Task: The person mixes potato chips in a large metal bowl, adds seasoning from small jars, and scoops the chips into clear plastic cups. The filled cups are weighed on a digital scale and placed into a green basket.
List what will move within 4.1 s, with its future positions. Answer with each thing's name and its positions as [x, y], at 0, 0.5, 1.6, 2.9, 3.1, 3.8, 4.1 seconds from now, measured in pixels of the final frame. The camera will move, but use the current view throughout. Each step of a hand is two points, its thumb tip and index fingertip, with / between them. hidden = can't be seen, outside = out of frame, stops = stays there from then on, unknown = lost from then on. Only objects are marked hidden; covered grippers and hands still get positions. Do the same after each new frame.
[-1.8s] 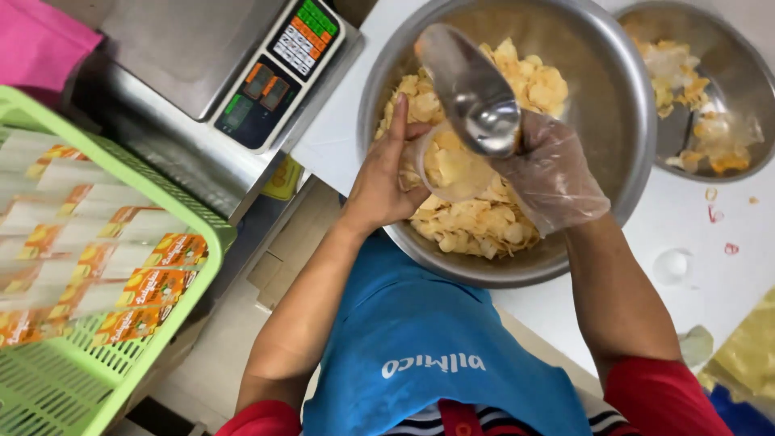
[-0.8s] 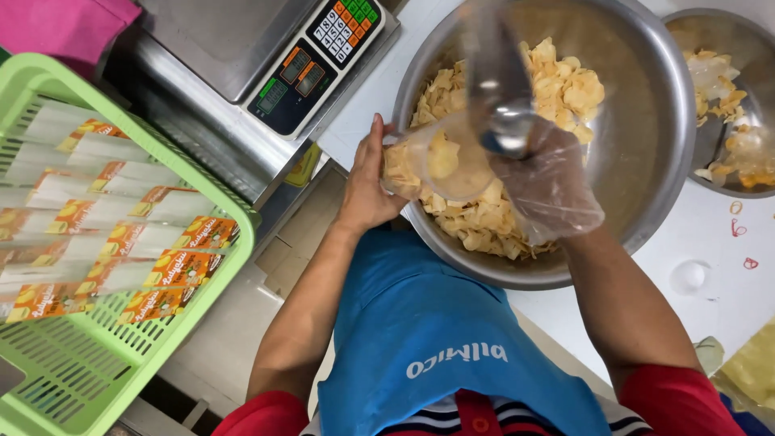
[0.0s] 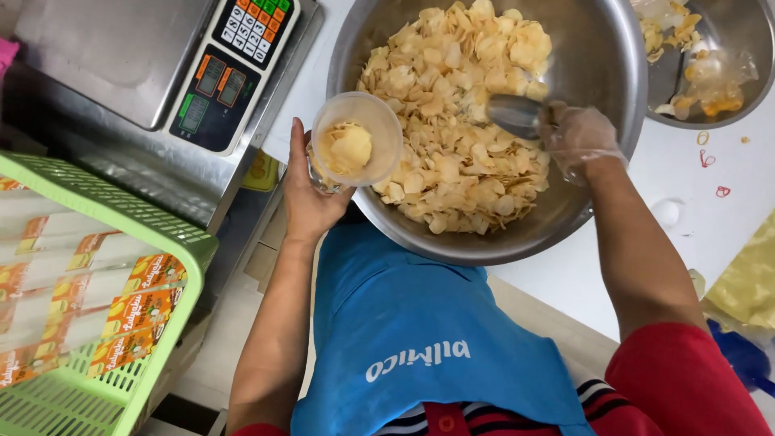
metal scoop: [518, 115] [460, 118] [542, 91] [545, 68] [580, 73] [451, 59] [435, 76]
clear plastic funnel cup: [356, 138] [351, 132] [454, 121] [448, 115] [486, 99] [390, 86] [384, 98]
clear labelled bag of chips: [325, 172] [323, 169] [407, 156] [366, 129] [371, 142] [347, 151] [336, 147]
left hand: [360, 173]/[292, 120] [360, 171]/[292, 119] [424, 182]/[375, 110] [370, 164]/[329, 86] [376, 177]/[321, 98] [372, 198]/[315, 110] [365, 187]/[294, 109]
right hand: [541, 133]/[549, 124] [479, 137]/[474, 129] [615, 86]/[629, 85] [493, 145]/[492, 127] [503, 132]/[503, 128] [411, 112]/[421, 106] [400, 124]/[408, 122]

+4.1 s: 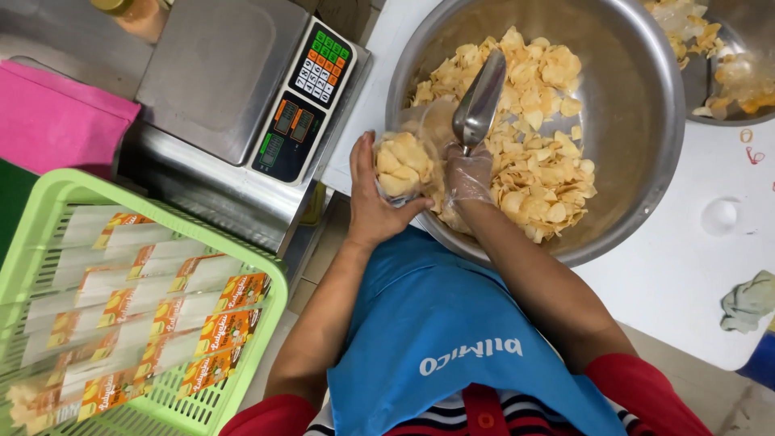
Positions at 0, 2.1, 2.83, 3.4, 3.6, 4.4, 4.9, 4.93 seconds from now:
metal scoop: [480, 99] [458, 90] [493, 102] [500, 115] [535, 117] [559, 103] [567, 136] [567, 140]
clear labelled bag of chips: [404, 165] [346, 203] [344, 195] [362, 173] [396, 150] [454, 117] [344, 58] [314, 49]
left hand: [431, 199]/[369, 135] [382, 213]/[294, 189] [379, 207]/[292, 181] [393, 190]/[304, 151] [415, 174]/[344, 116] [462, 159]/[421, 72] [372, 102]/[290, 28] [348, 89]/[260, 23]
right hand: [450, 145]/[456, 143] [475, 111]/[466, 102] [525, 101]/[526, 108] [526, 121]/[519, 113] [581, 120]/[570, 115] [599, 129]/[600, 118] [599, 171]/[591, 173] [597, 175]/[589, 182]

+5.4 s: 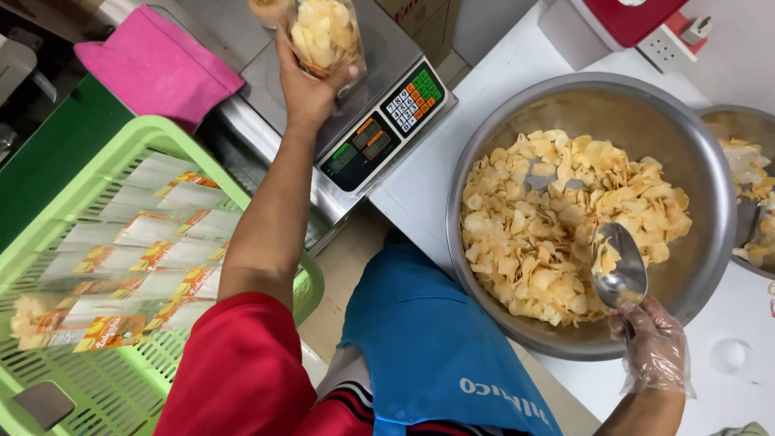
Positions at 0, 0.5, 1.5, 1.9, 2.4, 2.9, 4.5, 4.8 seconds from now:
metal scoop: [618, 264] [613, 260] [630, 244] [661, 273] [631, 285] [643, 289] hidden hidden
clear labelled bag of chips: [325, 36] [319, 51] [433, 111] [541, 195] [542, 229] [545, 233] [619, 250] [586, 262]
left hand: [359, 68]/[284, 15] [343, 61]/[268, 13] [438, 141]/[407, 69] [517, 191]/[597, 193] [509, 233]/[568, 208] [544, 226]/[608, 233] [618, 299]/[605, 189] [613, 329]/[603, 222]
right hand: [627, 304]/[615, 298] [619, 298]/[614, 294] [654, 280]/[675, 256] [720, 293]/[706, 299] [674, 319]/[661, 286] [685, 318]/[675, 293] [569, 276]/[573, 273] [579, 286]/[590, 235]

